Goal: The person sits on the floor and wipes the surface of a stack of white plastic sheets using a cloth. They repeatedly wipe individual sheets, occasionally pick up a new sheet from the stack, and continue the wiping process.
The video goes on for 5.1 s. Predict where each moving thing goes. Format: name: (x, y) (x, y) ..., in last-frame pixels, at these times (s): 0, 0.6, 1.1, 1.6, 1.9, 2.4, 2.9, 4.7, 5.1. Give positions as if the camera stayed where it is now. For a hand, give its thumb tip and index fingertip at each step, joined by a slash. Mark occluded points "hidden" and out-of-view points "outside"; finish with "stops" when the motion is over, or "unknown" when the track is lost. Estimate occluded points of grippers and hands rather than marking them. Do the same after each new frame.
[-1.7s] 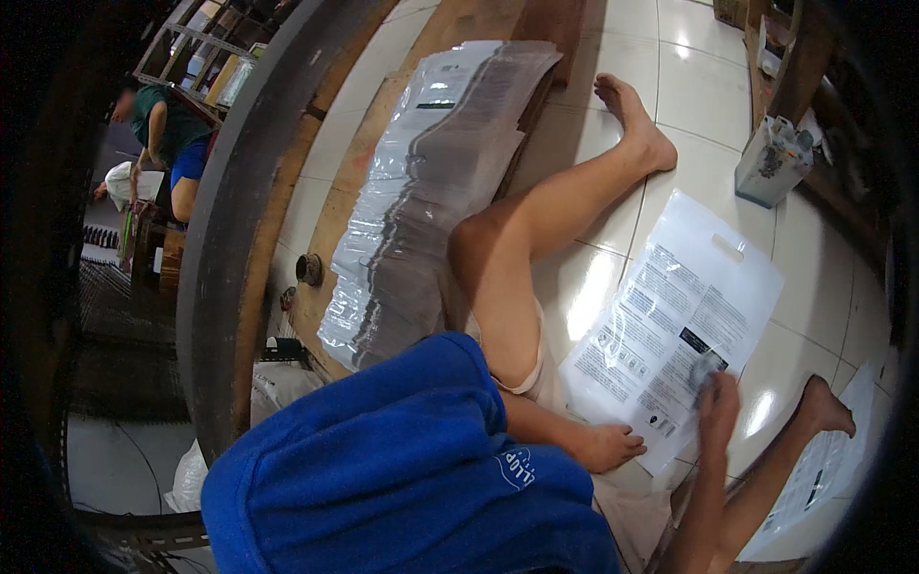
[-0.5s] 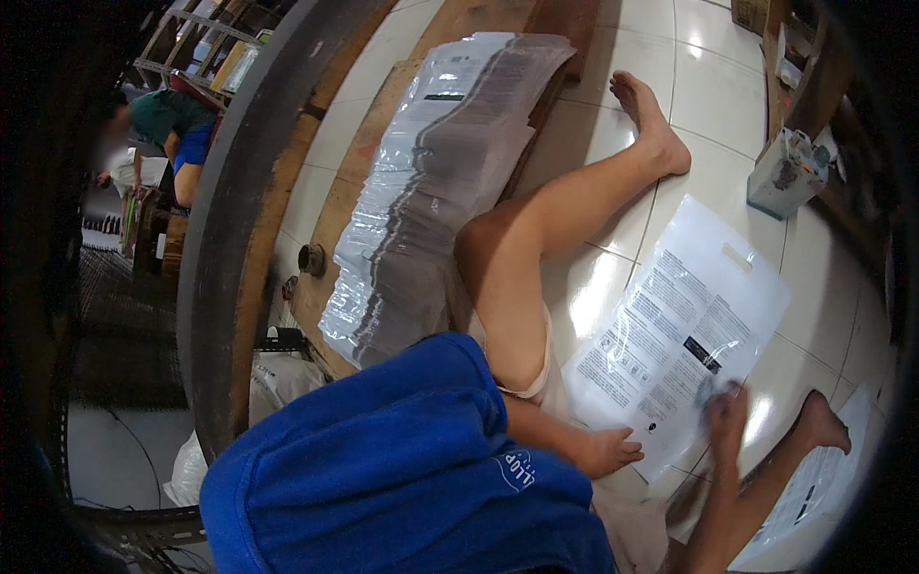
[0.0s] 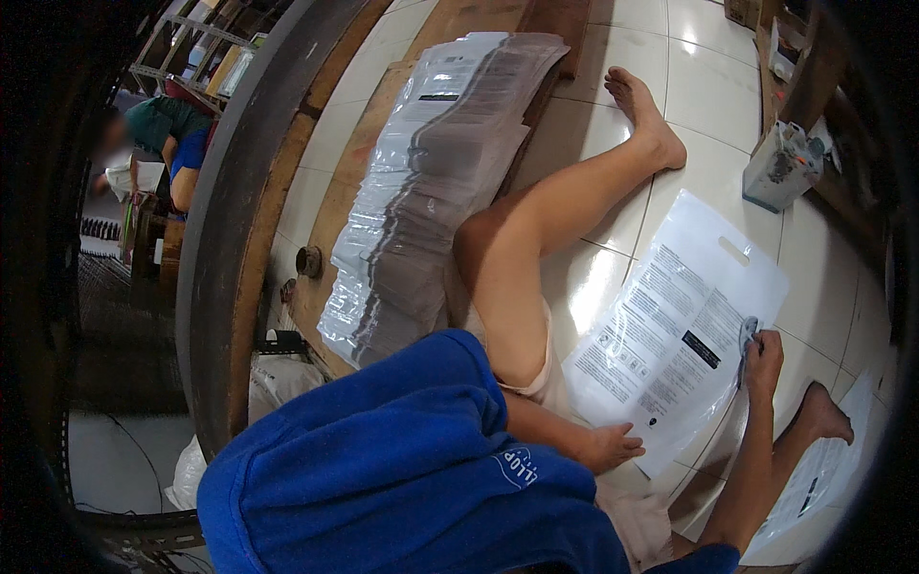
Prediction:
small ink-stained wiping cloth: (748, 334) (738, 311) (737, 313) (653, 392) (737, 303) (730, 296) (683, 339) (668, 338) (642, 383)
left hand: (609, 466)/(629, 455) (607, 465)/(633, 453) (608, 467)/(629, 455) (595, 468)/(609, 454) (600, 464)/(613, 451) (599, 462)/(613, 450) (597, 467)/(617, 451) (598, 465)/(619, 450) (610, 474)/(634, 460)
right hand: (752, 353)/(754, 349) (741, 329)/(743, 325) (740, 330)/(743, 328) (665, 401)/(667, 395) (736, 318)/(740, 317) (735, 312)/(739, 307) (689, 355)/(692, 349) (678, 348)/(684, 338) (659, 384)/(662, 380)

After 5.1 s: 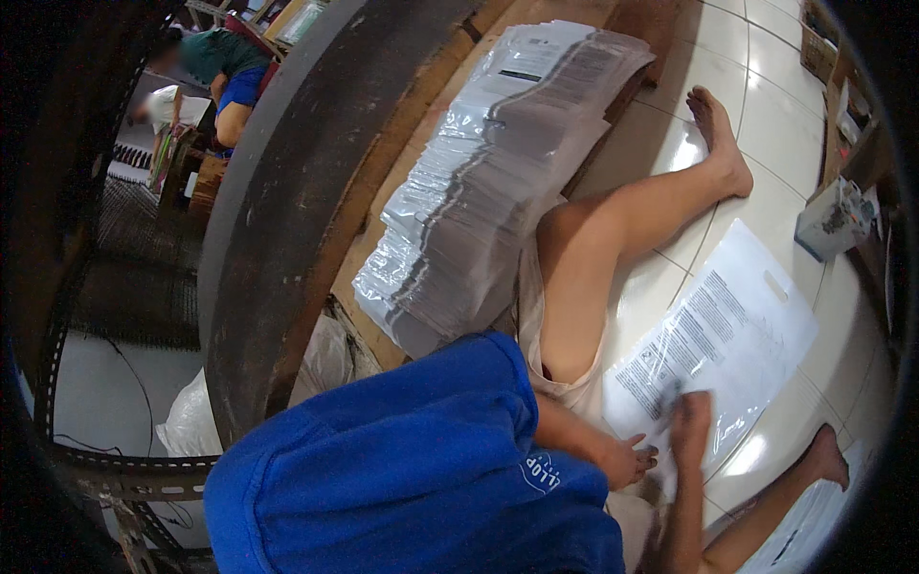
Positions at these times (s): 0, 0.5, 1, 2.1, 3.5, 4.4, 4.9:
small ink-stained wiping cloth: (669, 397) (740, 315) (709, 319) (641, 426) (652, 402) (718, 281) (689, 314)
left hand: (616, 483)/(640, 473) (619, 478)/(633, 470) (603, 473)/(616, 459) (605, 474)/(615, 451) (605, 476)/(612, 466) (615, 470)/(626, 459) (619, 473)/(631, 460)
right hand: (685, 402)/(689, 398) (743, 332)/(746, 330) (718, 330)/(722, 327) (661, 434)/(661, 426) (665, 409)/(670, 399) (721, 299)/(724, 293) (699, 327)/(701, 316)

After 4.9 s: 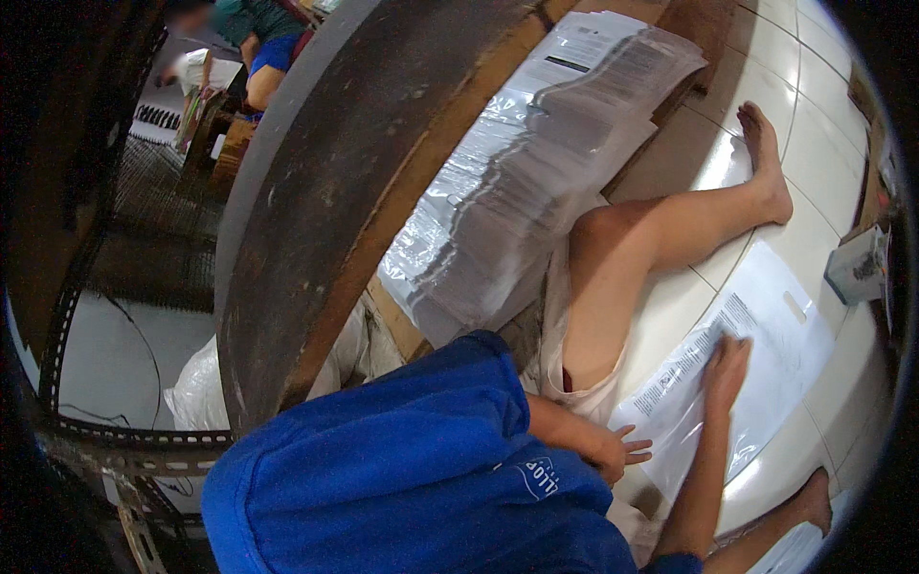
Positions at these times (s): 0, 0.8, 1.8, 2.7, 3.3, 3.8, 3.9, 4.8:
small ink-stained wiping cloth: (717, 337) (728, 314) (665, 393) (737, 402) (682, 408) (633, 415) (644, 403) (681, 369)
left hand: (620, 483)/(634, 472) (619, 500)/(629, 486) (610, 474)/(615, 439) (610, 470)/(609, 436) stops
right hand: (724, 352)/(728, 341) (731, 329)/(736, 321) (679, 403)/(682, 392) (750, 397)/(749, 377) (679, 420)/(687, 418) (638, 431)/(639, 419) (649, 418)/(650, 407) (684, 380)/(686, 376)

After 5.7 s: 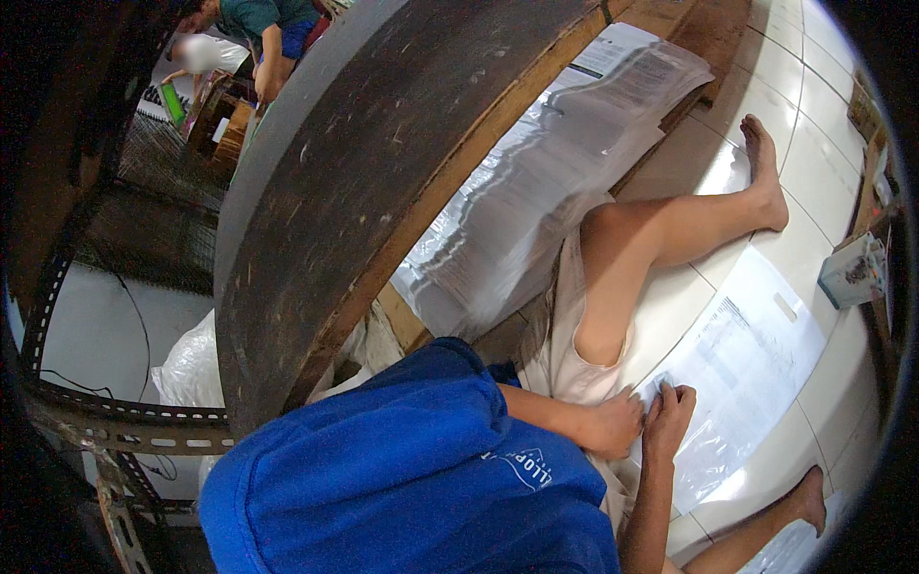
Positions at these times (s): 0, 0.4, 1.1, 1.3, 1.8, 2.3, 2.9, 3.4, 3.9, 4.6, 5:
small ink-stained wiping cloth: (662, 385) (702, 334) (728, 309) (725, 338) (740, 319) (730, 356) (715, 326) (737, 346) (751, 359) (699, 337) (710, 349)
left hand: (618, 454)/(619, 428) (608, 447)/(620, 422) (612, 448)/(616, 430) (668, 400)/(668, 382) (681, 340)/(729, 294) (682, 341)/(730, 289) (673, 351)/(726, 301) (673, 351)/(726, 301) unknown
right hand: (663, 399)/(669, 388) (705, 343)/(706, 338) (732, 316)/(734, 311) (728, 338)/(736, 327) (739, 329)/(744, 324) (739, 359)/(746, 356) (708, 341)/(716, 333) (733, 350)/(741, 344) (746, 356)/(751, 355) (702, 350)/(706, 349) (715, 363)/(719, 360)

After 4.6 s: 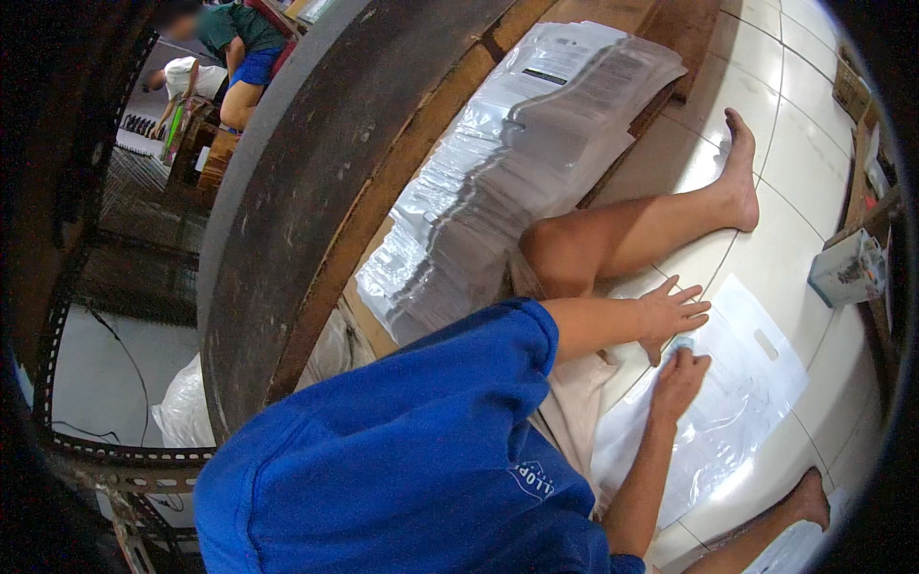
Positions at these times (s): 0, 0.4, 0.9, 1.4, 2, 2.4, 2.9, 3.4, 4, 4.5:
small ink-stained wiping cloth: (682, 346) (694, 357) (666, 369) (673, 377) (722, 419) (688, 402) (700, 351) (698, 334) (727, 338) (773, 381)
right hand: (685, 359)/(690, 357) (700, 372)/(705, 368) (673, 387)/(677, 383) (673, 393)/(677, 388) (712, 426)/(717, 425) (684, 414)/(687, 410) (701, 365)/(705, 361) (703, 349)/(704, 348) (730, 353)/(732, 351) (775, 385)/(786, 389)

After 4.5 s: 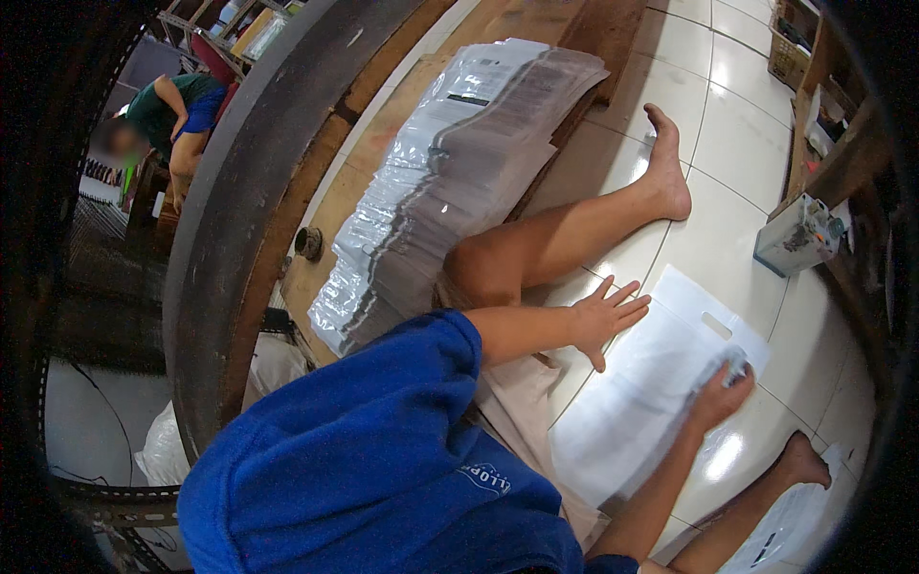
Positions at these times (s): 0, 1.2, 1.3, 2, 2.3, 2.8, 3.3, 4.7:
small ink-stained wiping cloth: (731, 362) (688, 292) (695, 297) (670, 335) (711, 368) (682, 363) (672, 372) (710, 447)
right hand: (733, 364)/(747, 366) (674, 307)/(678, 300) (679, 308)/(684, 302) (642, 353)/(655, 340) (692, 375)/(701, 368) (672, 373)/(678, 371) (652, 387)/(652, 387) (706, 451)/(712, 448)

